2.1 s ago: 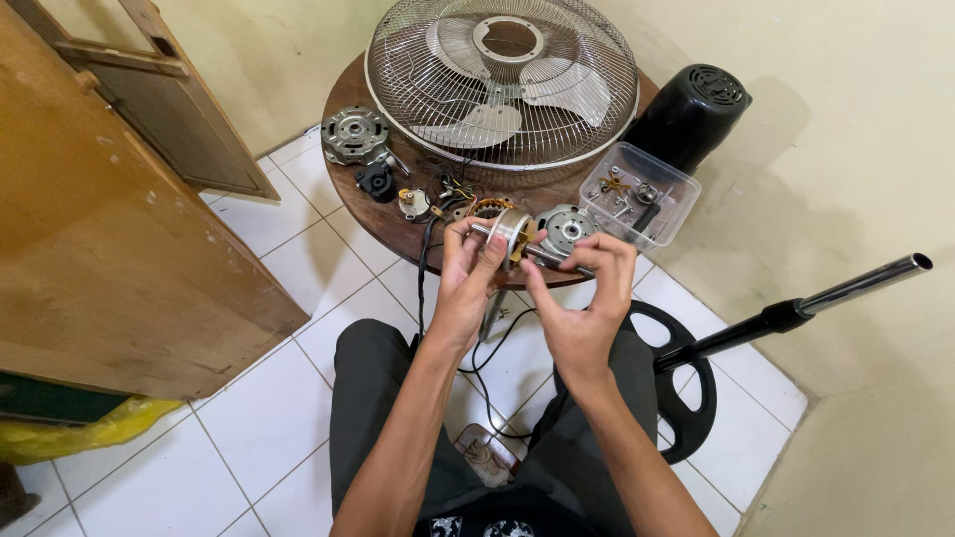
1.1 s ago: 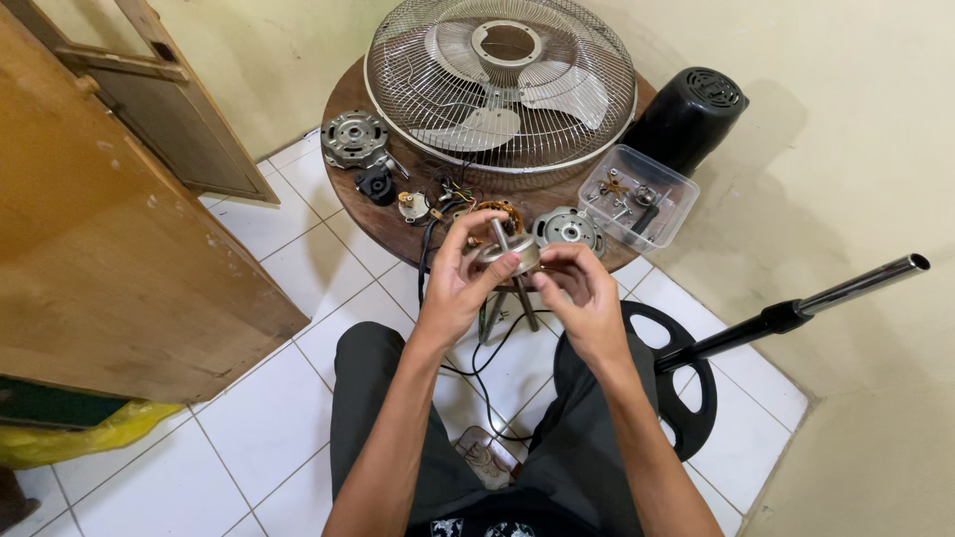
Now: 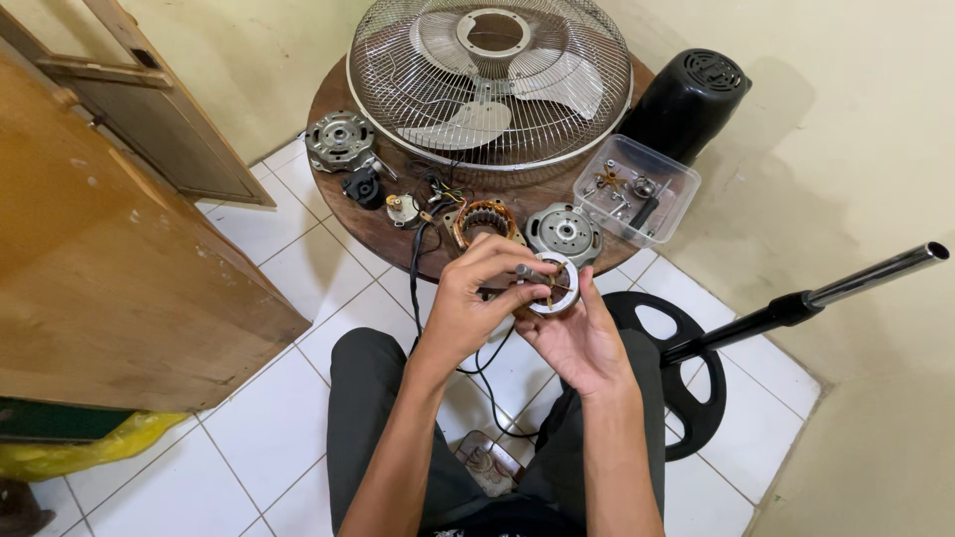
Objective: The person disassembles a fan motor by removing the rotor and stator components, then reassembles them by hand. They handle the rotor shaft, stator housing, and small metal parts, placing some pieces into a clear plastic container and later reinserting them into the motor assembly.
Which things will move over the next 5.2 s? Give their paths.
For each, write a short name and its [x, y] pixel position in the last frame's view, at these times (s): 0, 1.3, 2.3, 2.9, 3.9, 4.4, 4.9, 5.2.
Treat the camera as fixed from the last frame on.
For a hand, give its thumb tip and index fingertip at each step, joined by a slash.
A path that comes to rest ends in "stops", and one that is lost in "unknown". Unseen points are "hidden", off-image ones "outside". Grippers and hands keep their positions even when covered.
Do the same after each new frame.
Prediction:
metal rotor with shaft: [551, 283] [566, 253] [538, 281] [516, 269] [505, 258] [502, 246] [506, 268] [463, 293]
left hand: [546, 297]/[550, 264] [532, 255]/[526, 262] [555, 316]/[556, 244] [517, 297]/[501, 220] [473, 264]/[468, 231] [467, 249]/[468, 231] [500, 283]/[482, 234] [467, 326]/[458, 262]
right hand: [594, 266]/[544, 268] [548, 287]/[582, 224] [535, 321]/[567, 234] [555, 281]/[523, 271] [516, 291]/[527, 277] [524, 309]/[554, 263] [540, 291]/[525, 279] [499, 297]/[487, 290]

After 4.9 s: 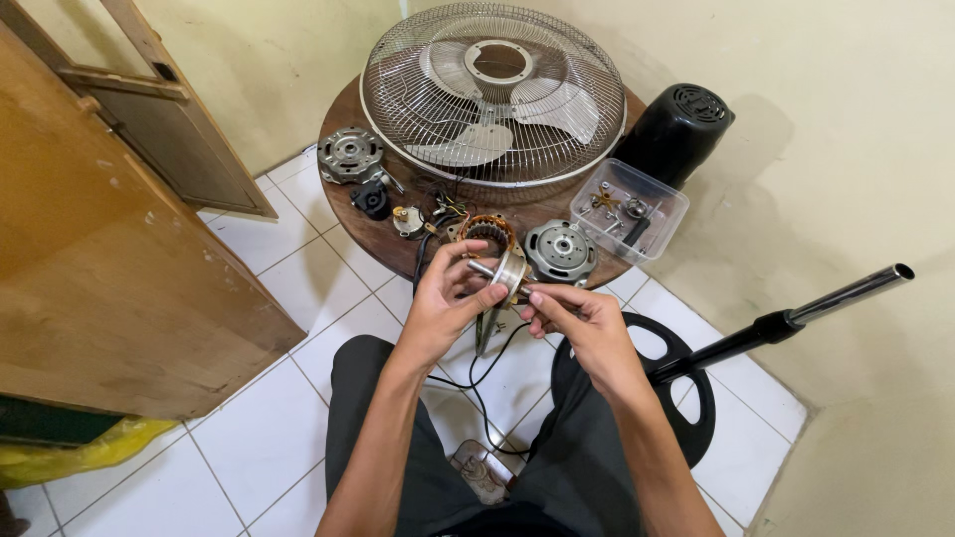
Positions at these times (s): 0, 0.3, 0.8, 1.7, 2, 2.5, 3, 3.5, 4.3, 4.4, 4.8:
metal rotor with shaft: [509, 277] [467, 301] [439, 288] [565, 203] [563, 187] [507, 131] [497, 79] [495, 87] [492, 75] stops
left hand: [502, 292]/[486, 245] [470, 332]/[462, 272] [463, 312]/[444, 250] [589, 217]/[558, 184] [588, 198]/[555, 168] [534, 142]/[498, 110] [511, 106]/[503, 56] [509, 116]/[506, 60] [501, 103]/[494, 49] [503, 106]/[495, 47] [500, 108]/[486, 43]
right hand: [541, 300]/[526, 289] [500, 305]/[489, 300] [487, 254]/[480, 240] [634, 240]/[649, 216] [609, 226]/[614, 200] [559, 153]/[554, 115] [534, 125]/[544, 100] [535, 128]/[551, 100] [534, 131]/[546, 102] [533, 131]/[545, 102] [535, 127]/[546, 93]

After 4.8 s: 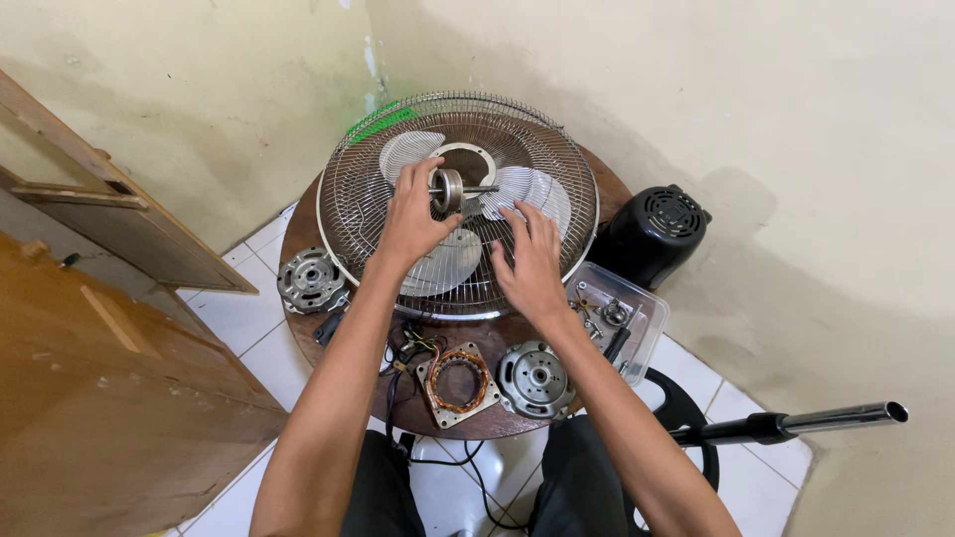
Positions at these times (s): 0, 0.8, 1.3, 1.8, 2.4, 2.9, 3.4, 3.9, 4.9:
small round white motor part: [374, 356] [374, 356] [374, 356] [374, 356] [374, 356] [377, 360] [358, 373] [365, 383] [371, 371]
left hand: [459, 221]/[438, 157] [429, 266]/[400, 213] [421, 368]/[433, 350] [451, 394]/[450, 371] [425, 390]/[434, 365] [385, 384]/[371, 350] [376, 370]/[352, 359] [370, 388]/[367, 354] [392, 386]/[356, 360]
right hand: [497, 246]/[506, 209] [472, 304]/[473, 267] [450, 408]/[466, 350] [511, 419]/[532, 356] [482, 428]/[506, 368] [439, 423]/[455, 384] [439, 424]/[458, 381] [438, 424]/[455, 384] [441, 424]/[462, 376]

